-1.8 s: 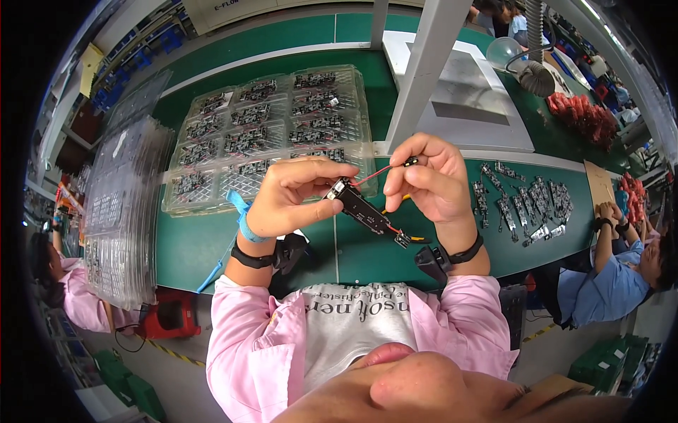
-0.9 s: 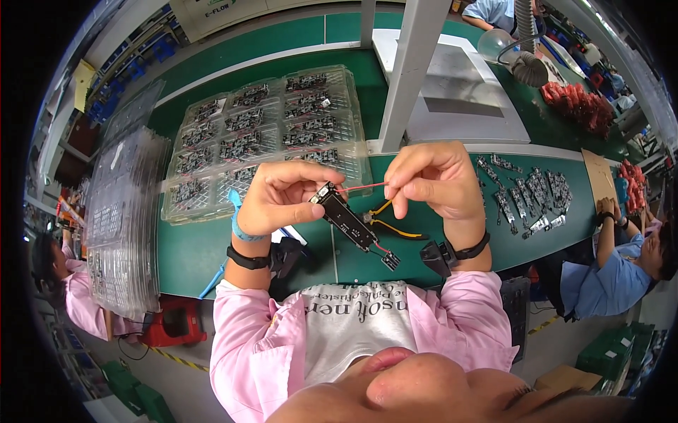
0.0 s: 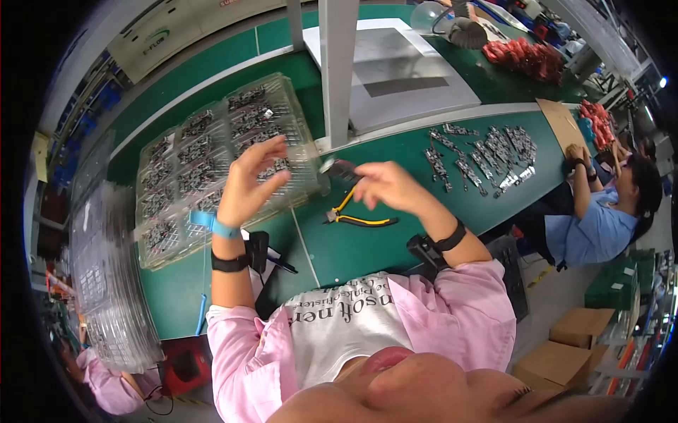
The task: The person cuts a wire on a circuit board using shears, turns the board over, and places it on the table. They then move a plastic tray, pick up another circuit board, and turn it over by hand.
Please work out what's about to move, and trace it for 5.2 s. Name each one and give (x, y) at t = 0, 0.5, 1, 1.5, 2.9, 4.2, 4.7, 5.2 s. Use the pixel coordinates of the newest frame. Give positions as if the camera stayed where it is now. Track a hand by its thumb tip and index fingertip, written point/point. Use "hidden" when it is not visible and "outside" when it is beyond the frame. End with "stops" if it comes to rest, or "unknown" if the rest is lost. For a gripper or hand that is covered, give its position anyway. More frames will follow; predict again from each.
black circuit board with red wires: (344, 171) (427, 158) hidden hidden hidden hidden hidden hidden
black circuit board with red wires: hidden hidden (257, 154) (282, 152) (271, 181) (279, 185) stops
left hand: (282, 174)/(281, 142) (270, 168)/(270, 152) (256, 161)/(254, 152) (264, 163)/(264, 149) (237, 228)/(217, 182) (250, 216)/(243, 172) (241, 222)/(243, 174) (239, 225)/(243, 176)
right hand: (365, 183)/(354, 178) (417, 181)/(419, 156) (310, 177)/(299, 155) (301, 136)/(295, 114) (348, 135)/(322, 133) (319, 177)/(312, 163) (334, 155)/(306, 156) (342, 154)/(305, 162)

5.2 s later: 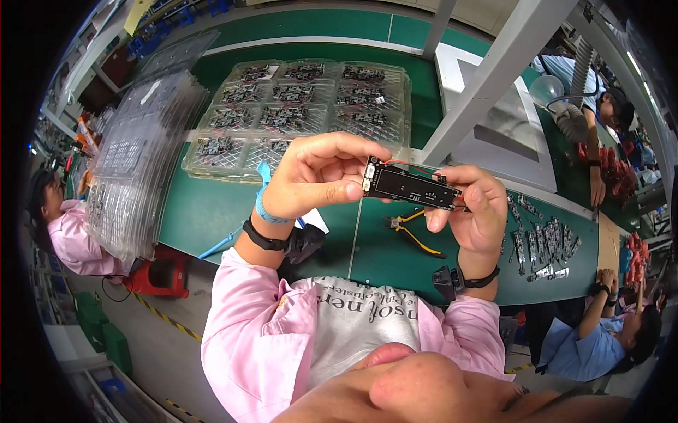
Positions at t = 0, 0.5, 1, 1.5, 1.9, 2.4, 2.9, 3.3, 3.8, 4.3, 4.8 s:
black circuit board with red wires: (411, 186) (411, 179) (402, 168) (577, 275) (579, 277) (579, 277) (579, 277) (579, 277) (579, 277) hidden hidden
clear plastic tray with circuit boards: (520, 347) (520, 347) (520, 347) (520, 347) (520, 347) (476, 372) (483, 380) (491, 403) (524, 418) (615, 330) (630, 227)
left hand: (362, 194)/(382, 152) (363, 178)/(383, 141) (368, 164)/(387, 136) (341, 161)/(356, 146) (329, 162)/(341, 148) (330, 150)/(340, 139) (332, 153)/(341, 143) (332, 154)/(342, 144) (335, 156)/(345, 146) (337, 162)/(346, 150) (335, 165)/(347, 156)
right hand: (480, 189)/(438, 174) (456, 198)/(438, 171) (434, 190)/(429, 171) (575, 282)/(577, 281) (554, 307)/(560, 307) (415, 382)/(425, 388) (437, 405)/(438, 405) outside outside (588, 353)/(599, 346) (611, 210)/(614, 211)

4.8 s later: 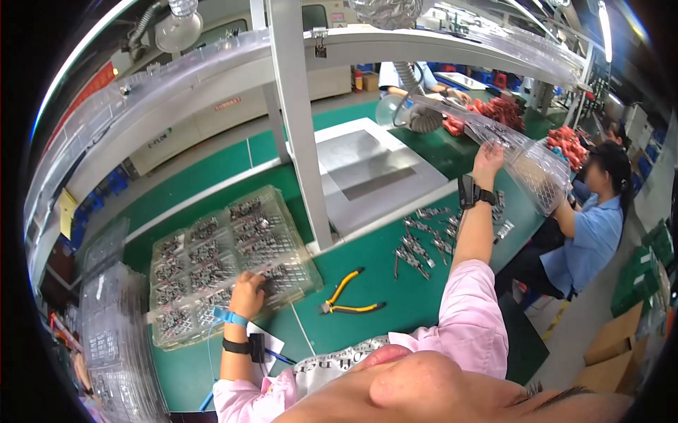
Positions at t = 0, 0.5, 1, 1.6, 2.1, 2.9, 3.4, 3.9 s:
clear plastic tray with circuit boards: (506, 143) (489, 126) (491, 124) (474, 118) (474, 118) hidden hidden hidden
black circuit board with red wires: (272, 275) (272, 275) (270, 274) (255, 281) (263, 270) (294, 263) (282, 260) (275, 259)
left hand: (259, 292)/(262, 280) (257, 294)/(261, 281) (256, 295)/(260, 281) (250, 286)/(250, 282) (255, 279)/(258, 267) (290, 279)/(279, 251) (279, 280)/(269, 253) (272, 278)/(261, 251)
right hand: (496, 147)/(499, 143) (477, 139)/(486, 136) (481, 134)/(488, 134) (465, 152)/(456, 150) (324, 264)/(314, 248) (308, 246)/(306, 243) (320, 250)/(309, 234) (327, 253)/(311, 231)

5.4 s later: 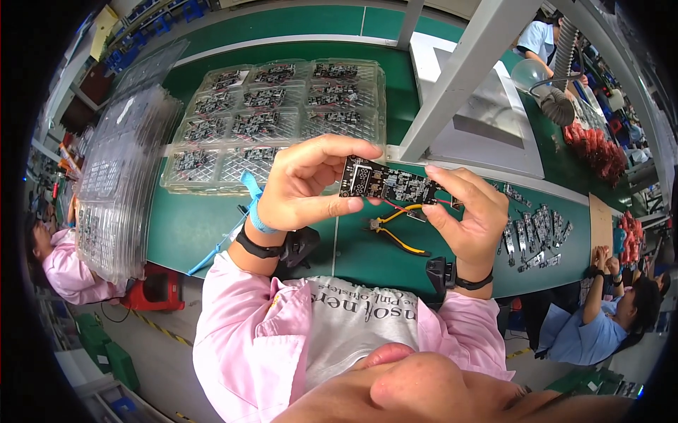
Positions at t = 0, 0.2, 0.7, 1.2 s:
right hand: (427, 205)/(434, 169) (425, 203)/(432, 168) (428, 200)/(435, 169) (451, 181)/(442, 197)

